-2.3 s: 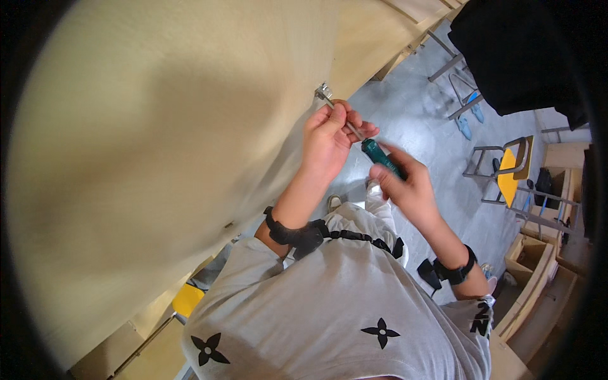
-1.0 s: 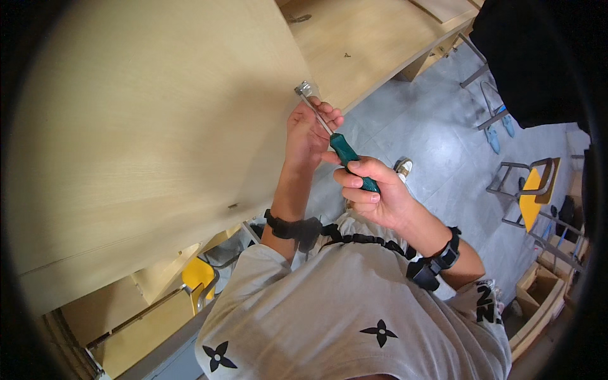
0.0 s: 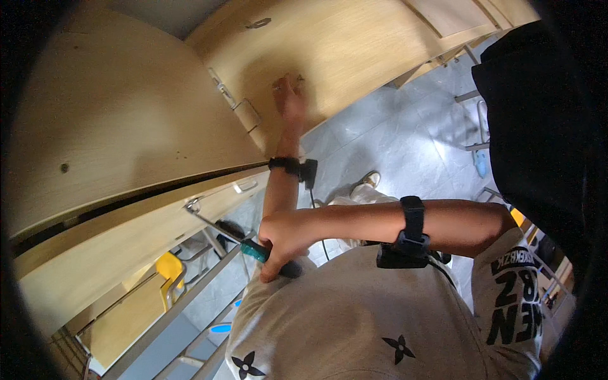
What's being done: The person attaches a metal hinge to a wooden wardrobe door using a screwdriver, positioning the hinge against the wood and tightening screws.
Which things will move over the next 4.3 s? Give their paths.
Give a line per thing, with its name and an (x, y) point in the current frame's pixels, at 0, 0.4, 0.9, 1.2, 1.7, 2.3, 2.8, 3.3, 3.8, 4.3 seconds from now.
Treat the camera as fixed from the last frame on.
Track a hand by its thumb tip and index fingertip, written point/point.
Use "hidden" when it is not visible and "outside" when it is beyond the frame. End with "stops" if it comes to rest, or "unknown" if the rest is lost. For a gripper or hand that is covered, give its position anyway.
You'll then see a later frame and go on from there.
green-handled screwdriver: (245, 245) (247, 240) (238, 251) (248, 273) (330, 277) (287, 261) (275, 264) (267, 263) (244, 234) (243, 234)
small screw: (300, 78) hidden hidden hidden hidden hidden (236, 218) (230, 213) (203, 180) (205, 175)
left hand: (300, 82)/(290, 75) (302, 79)/(303, 77) (306, 87)/(306, 81) (310, 84)/(309, 77) (305, 79)/(307, 76) (238, 203)/(245, 200) (229, 216)/(230, 218) (224, 213)/(225, 212) (200, 188)/(203, 182) (203, 189)/(214, 180)
right hand: (264, 279)/(279, 257) (266, 273)/(281, 252) (236, 276)/(261, 273) (252, 293)/(267, 288) (321, 299)/(328, 291) (288, 272)/(289, 260) (279, 272)/(280, 260) (272, 270)/(263, 267) (247, 247)/(251, 238) (249, 247)/(239, 243)

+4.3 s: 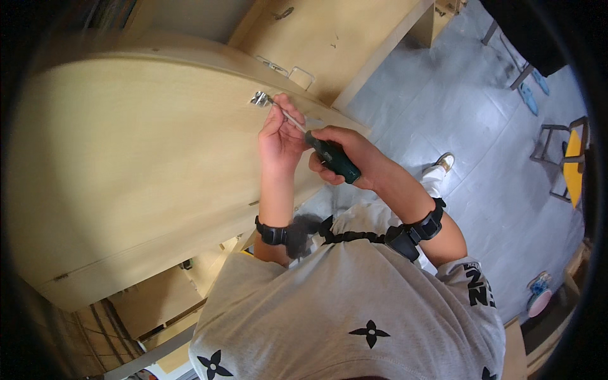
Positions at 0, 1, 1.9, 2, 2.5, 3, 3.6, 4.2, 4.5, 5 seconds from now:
green-handled screwdriver: (312, 139) (325, 129) (327, 128) (325, 129) (327, 128) (326, 126) (327, 122) (327, 122) (329, 126) (325, 128)
small screw: (269, 100) (271, 103) (277, 97) (274, 99) (277, 98) (274, 100) (277, 95) (279, 95) stops
left hand: (269, 107)/(277, 97) (303, 106)/(311, 100) (302, 103)/(307, 96) (302, 102)/(307, 96) (299, 99)/(307, 95) (297, 97)/(306, 93) (296, 96)/(306, 94) (299, 100)/(307, 95) (304, 101)/(311, 95) (300, 100)/(305, 96)
right hand: (318, 139)/(308, 144) (357, 157)/(366, 142) (354, 149)/(355, 141) (347, 153)/(351, 139) (351, 162)/(362, 140) (355, 159)/(366, 139) (358, 155)/(366, 137) (364, 151)/(369, 138) (366, 152)/(363, 150) (361, 152)/(351, 151)

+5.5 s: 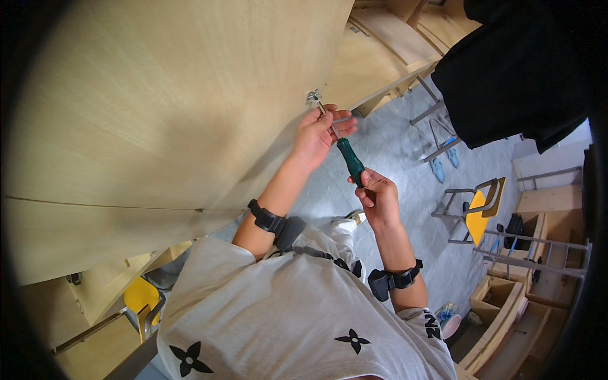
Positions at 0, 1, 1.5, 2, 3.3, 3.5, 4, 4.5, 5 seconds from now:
green-handled screwdriver: (342, 142) (345, 137) (344, 141) (348, 143) (338, 143) (342, 142) (333, 152) (340, 158) (345, 140)
left hand: (329, 110)/(337, 109) (320, 99)/(328, 95) (317, 102)/(327, 98) (311, 99)/(327, 90) (308, 101)/(319, 99) (311, 102)/(321, 98) (307, 102)/(317, 99) (305, 95)/(316, 93) (309, 97)/(319, 96)
right hand: (365, 172)/(359, 166) (359, 144)/(352, 135) (348, 152)/(349, 137) (363, 147)/(349, 147) (351, 151)/(338, 146) (355, 147)/(339, 145) (343, 158)/(336, 152) (346, 170)/(340, 160) (346, 155)/(349, 140)

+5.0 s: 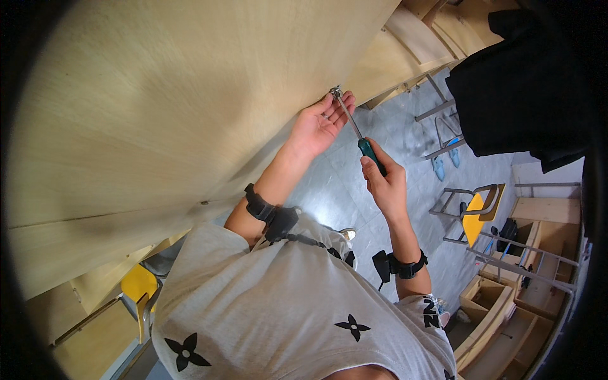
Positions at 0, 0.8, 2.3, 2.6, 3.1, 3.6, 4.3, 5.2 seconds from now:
green-handled screwdriver: (363, 142) (363, 138) (381, 141) (381, 135) (379, 130) (383, 129) (380, 133) (412, 98)
small metal bracket: (335, 92) (336, 92) (342, 88) (342, 90) (341, 89) (342, 89) (340, 91) (329, 67)
left hand: (329, 94)/(339, 94) (330, 94)/(340, 94) (329, 92)/(336, 92) (328, 90)/(337, 93) (328, 91)/(338, 94) (326, 92)/(335, 93) (326, 94)/(334, 95) (287, 127)/(295, 119)
right hand: (363, 159)/(366, 143) (365, 161)/(376, 136) (370, 162)/(373, 150) (378, 153)/(380, 148) (376, 148)/(381, 138) (369, 154)/(383, 132) (370, 151)/(375, 143) (401, 116)/(398, 122)

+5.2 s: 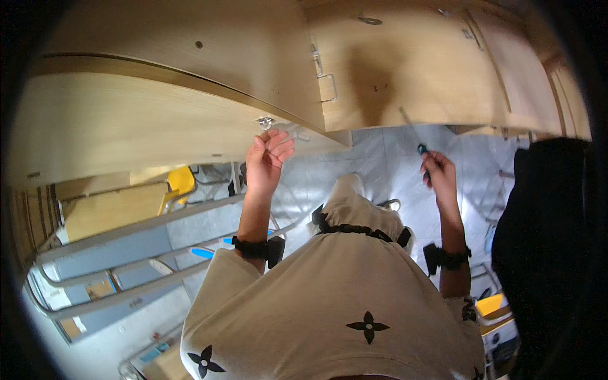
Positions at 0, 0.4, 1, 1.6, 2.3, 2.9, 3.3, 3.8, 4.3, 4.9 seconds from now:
green-handled screwdriver: (422, 149) (444, 78) (429, 50) stops
metal hinge plate: (371, 20) (371, 20) (353, 26) (325, 101) (388, 188) (388, 188) (381, 199) (364, 222) (308, 157) (271, 92)
left hand: (250, 136)/(272, 127) (301, 161)/(307, 159) (328, 159)/(331, 156) (334, 103)/(329, 101) (397, 227)/(398, 225) (405, 252)/(414, 257) (399, 255)/(407, 258) (365, 227)/(364, 220) (293, 153)/(295, 152) (262, 128)/(258, 126)
right hand: (424, 162)/(419, 166) (444, 87)/(453, 85) (347, 27)/(358, 23) (334, 73)/(334, 72) (386, 119)/(386, 121) (406, 178)/(408, 179) (401, 180)/(402, 175) (370, 209)/(364, 213) (320, 140)/(308, 132) (277, 81)/(268, 80)

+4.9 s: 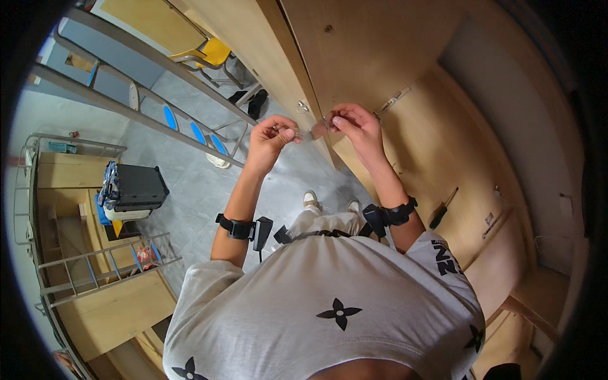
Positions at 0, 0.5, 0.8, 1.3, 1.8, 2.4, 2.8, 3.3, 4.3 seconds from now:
metal hinge plate: (322, 127) (326, 105) (328, 103) (328, 105) (329, 104) (327, 109) (329, 159) (355, 196) hidden
left hand: (294, 130)/(294, 126) (297, 112)/(297, 108) (297, 109)/(298, 105) (295, 106)/(293, 98) (292, 104)/(293, 98) (298, 114)/(294, 107) (302, 168)/(306, 160) (353, 195)/(357, 199) (373, 196)/(372, 193)
right hand: (337, 119)/(334, 110) (340, 104)/(342, 99) (340, 101)/(344, 97) (338, 100)/(345, 95) (337, 99)/(344, 95) (333, 105)/(339, 99) (331, 157)/(330, 157) (400, 178)/(401, 176) (384, 190)/(382, 184)

